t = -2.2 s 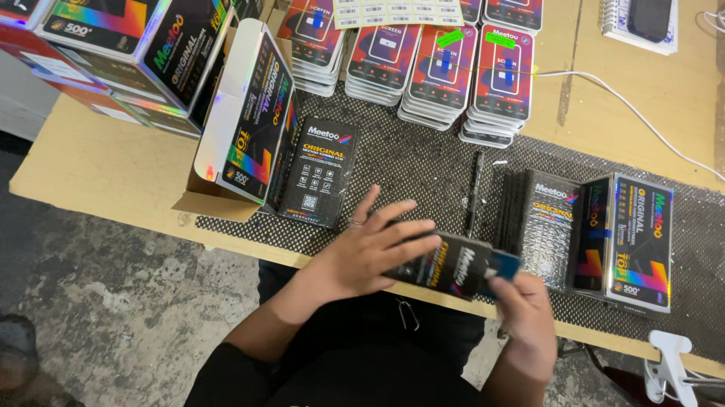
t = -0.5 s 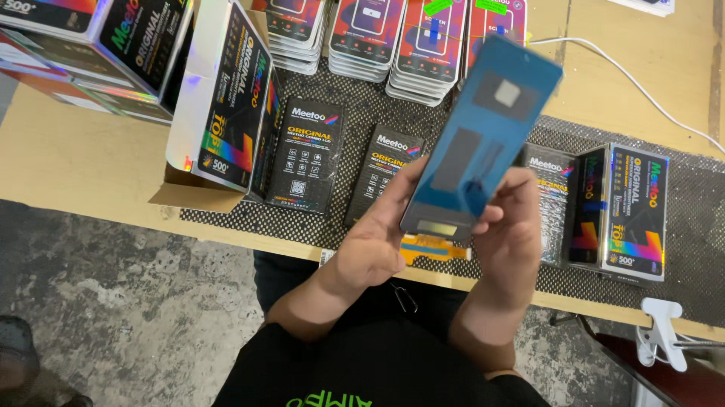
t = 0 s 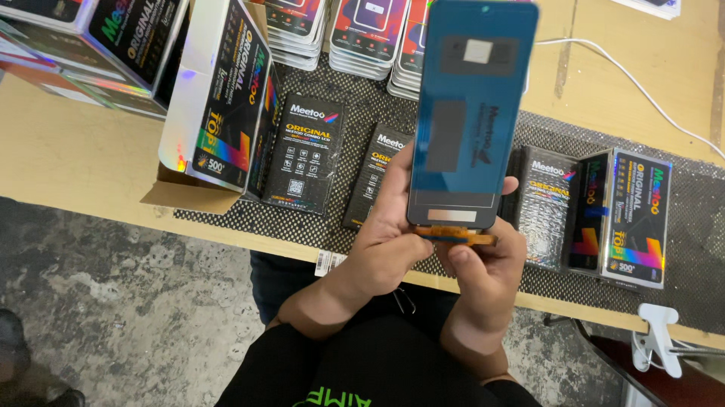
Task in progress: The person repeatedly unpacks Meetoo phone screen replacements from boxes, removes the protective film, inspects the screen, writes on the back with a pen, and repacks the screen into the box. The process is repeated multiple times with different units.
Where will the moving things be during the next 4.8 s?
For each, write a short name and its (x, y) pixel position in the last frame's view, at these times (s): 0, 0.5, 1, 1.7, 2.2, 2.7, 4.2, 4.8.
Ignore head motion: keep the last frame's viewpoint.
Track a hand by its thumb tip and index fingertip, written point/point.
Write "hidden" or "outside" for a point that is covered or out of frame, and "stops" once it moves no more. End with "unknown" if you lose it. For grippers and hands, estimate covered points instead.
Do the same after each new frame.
phone screen with blue back: (470, 116) (453, 127) (450, 122) (431, 114) (452, 129) (446, 126) (416, 117) (421, 142)
left hand: (452, 232)/(440, 142) (435, 216)/(431, 149) (422, 212)/(427, 151) (419, 200)/(419, 143) (418, 245)/(422, 158) (428, 225)/(412, 158) (407, 204)/(402, 148) (401, 218)/(399, 151)
right hand: (460, 252)/(449, 249) (444, 237)/(431, 235) (457, 235)/(437, 236) (409, 242)/(436, 265) (448, 231)/(439, 251) (470, 222)/(473, 243) (404, 235)/(483, 162) (443, 248)/(457, 246)

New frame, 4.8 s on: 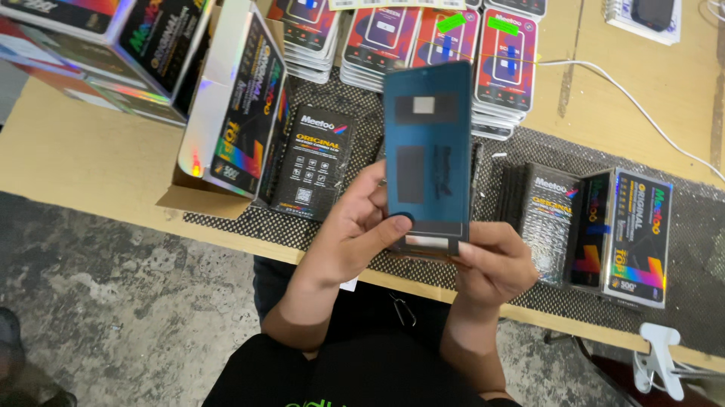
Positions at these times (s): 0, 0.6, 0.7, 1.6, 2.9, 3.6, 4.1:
phone screen with blue back: (428, 156) (472, 216) (475, 222) (475, 218) (462, 165) (435, 200) (399, 233)
left hand: (407, 229)/(407, 164) (424, 268)/(443, 207) (425, 270)/(445, 214) (432, 263)/(452, 207) (439, 241)/(467, 216) (444, 285)/(448, 278) (406, 202)/(411, 183)
right hand: (446, 260)/(460, 259) (520, 236)/(503, 233) (537, 221)/(520, 223) (551, 198)/(556, 164) (445, 233)/(456, 158) (425, 268)/(427, 197) (403, 284)/(397, 198)

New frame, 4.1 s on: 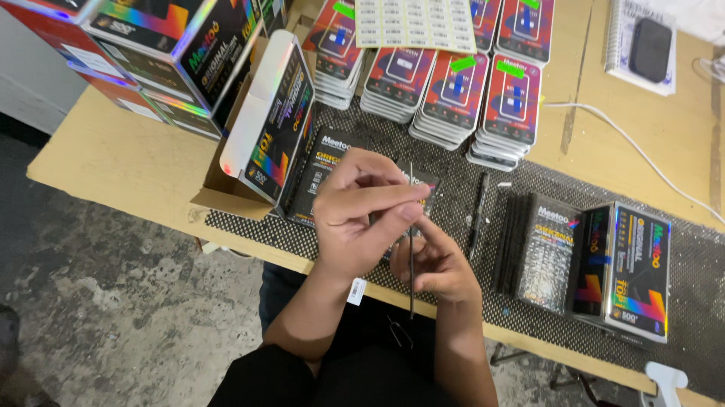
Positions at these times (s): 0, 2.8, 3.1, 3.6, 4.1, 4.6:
phone screen with blue back: (411, 243) (470, 218) (507, 176) (495, 187) (465, 179) (484, 186)
clear printed protective film: hidden hidden hidden hidden (465, 179) (484, 186)
left hand: (422, 209)/(428, 192) (264, 383)/(297, 376) (430, 259)/(462, 264) (416, 226)/(421, 224) (399, 224)/(400, 209) (426, 247)/(428, 224)
right hand: (412, 297)/(409, 214) (467, 278)/(490, 196) (465, 241)/(505, 186) (531, 228)/(493, 172) (547, 198)/(549, 192) (550, 186)/(550, 196)

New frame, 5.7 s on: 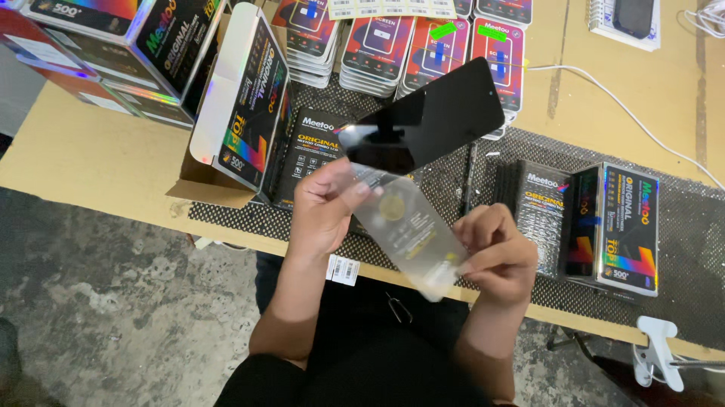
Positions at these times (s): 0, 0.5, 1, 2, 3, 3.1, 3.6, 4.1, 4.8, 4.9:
phone screen with blue back: (425, 119) (446, 167) (431, 168) (431, 170) (434, 175) (433, 176) (408, 159) (410, 161) (431, 194) (431, 194)
clear printed protective film: (408, 232) (446, 235) (425, 232) (419, 232) (431, 184) (428, 188) (408, 165) (412, 162) (431, 195) (431, 195)
left hand: (375, 196)/(365, 166) (376, 216)/(376, 185) (356, 200)/(347, 161) (357, 196)/(346, 157) (362, 199)/(351, 154) (362, 200)/(352, 155) (348, 193)/(337, 154) (349, 196)/(336, 153) (353, 206)/(355, 164) (353, 206)/(355, 165)
right hand: (465, 282)/(463, 275) (529, 238)/(520, 236) (501, 241)/(495, 239) (494, 247)/(491, 243) (515, 215)/(520, 203) (512, 216)/(524, 198) (463, 217)/(468, 208) (496, 219)/(512, 199) (500, 239)/(506, 236) (498, 241)/(504, 236)

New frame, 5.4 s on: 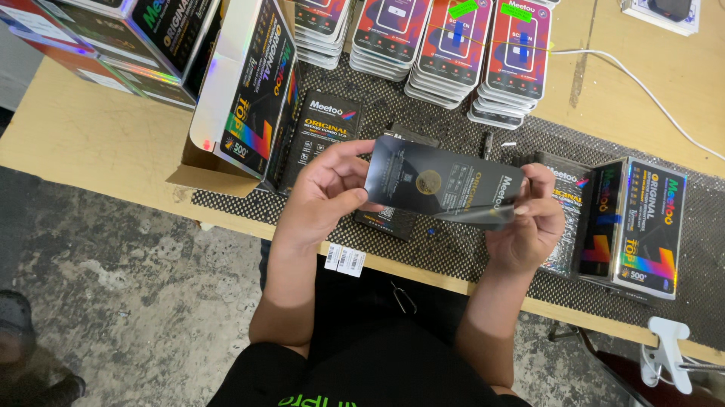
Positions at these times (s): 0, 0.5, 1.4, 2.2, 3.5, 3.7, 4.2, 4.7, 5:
phone screen with blue back: (446, 181) (432, 196) (436, 208) (433, 209) (429, 208) (428, 207) (431, 224) (422, 155) (434, 117)
clear printed protective film: (445, 184) (432, 195) (439, 189) (437, 192) (434, 193) (436, 194) (441, 205) (425, 157) (434, 117)
left hand: (369, 201)/(374, 152) (377, 179)/(397, 166) (375, 190)/(392, 179) (373, 191)/(389, 186) (368, 195)/(382, 196) (368, 192)/(381, 198) (381, 207)/(385, 217) (367, 178)/(380, 159) (401, 189)/(391, 157)
right hand: (523, 220)/(522, 221) (507, 204)/(504, 208) (536, 197)/(538, 202) (531, 200)/(532, 202) (528, 197)/(528, 197) (527, 197)/(527, 198) (536, 197)/(536, 203) (519, 219)/(518, 219) (414, 247)/(423, 179)

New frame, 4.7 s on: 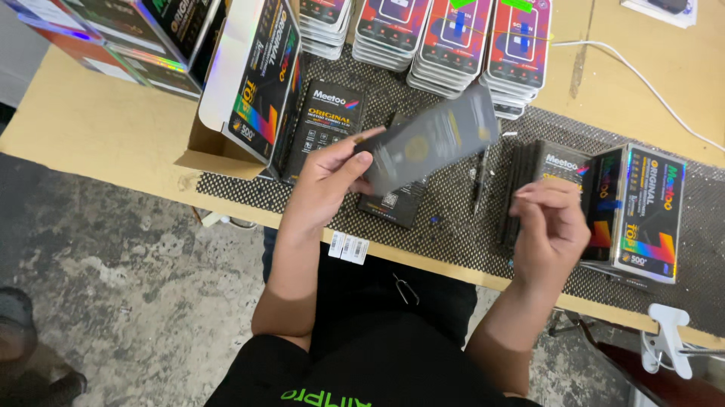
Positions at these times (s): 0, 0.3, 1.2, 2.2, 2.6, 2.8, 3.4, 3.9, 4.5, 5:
phone screen with blue back: (426, 140) (438, 103) (440, 112) (455, 127) (464, 134) (467, 135) (444, 126) (419, 121) (339, 107) (341, 109)
clear printed protective film: (429, 142) (438, 103) (440, 112) (455, 127) (464, 134) (467, 135) (444, 126) (420, 121) hidden hidden
left hand: (372, 164)/(384, 145) (406, 176)/(395, 144) (413, 180)/(399, 144) (422, 193)/(413, 155) (427, 197)/(420, 160) (429, 198)/(424, 161) (415, 192)/(406, 155) (415, 182)/(405, 125) (328, 151)/(355, 124) (319, 157)/(360, 136)
right hand: (522, 204)/(522, 204) (419, 231)/(428, 163) (416, 194)/(418, 178) (448, 188)/(442, 162) (462, 177)/(450, 162) (469, 173)/(460, 162) (450, 177)/(434, 152) (402, 183)/(413, 157) (375, 264)/(369, 239) (388, 304)/(373, 268)

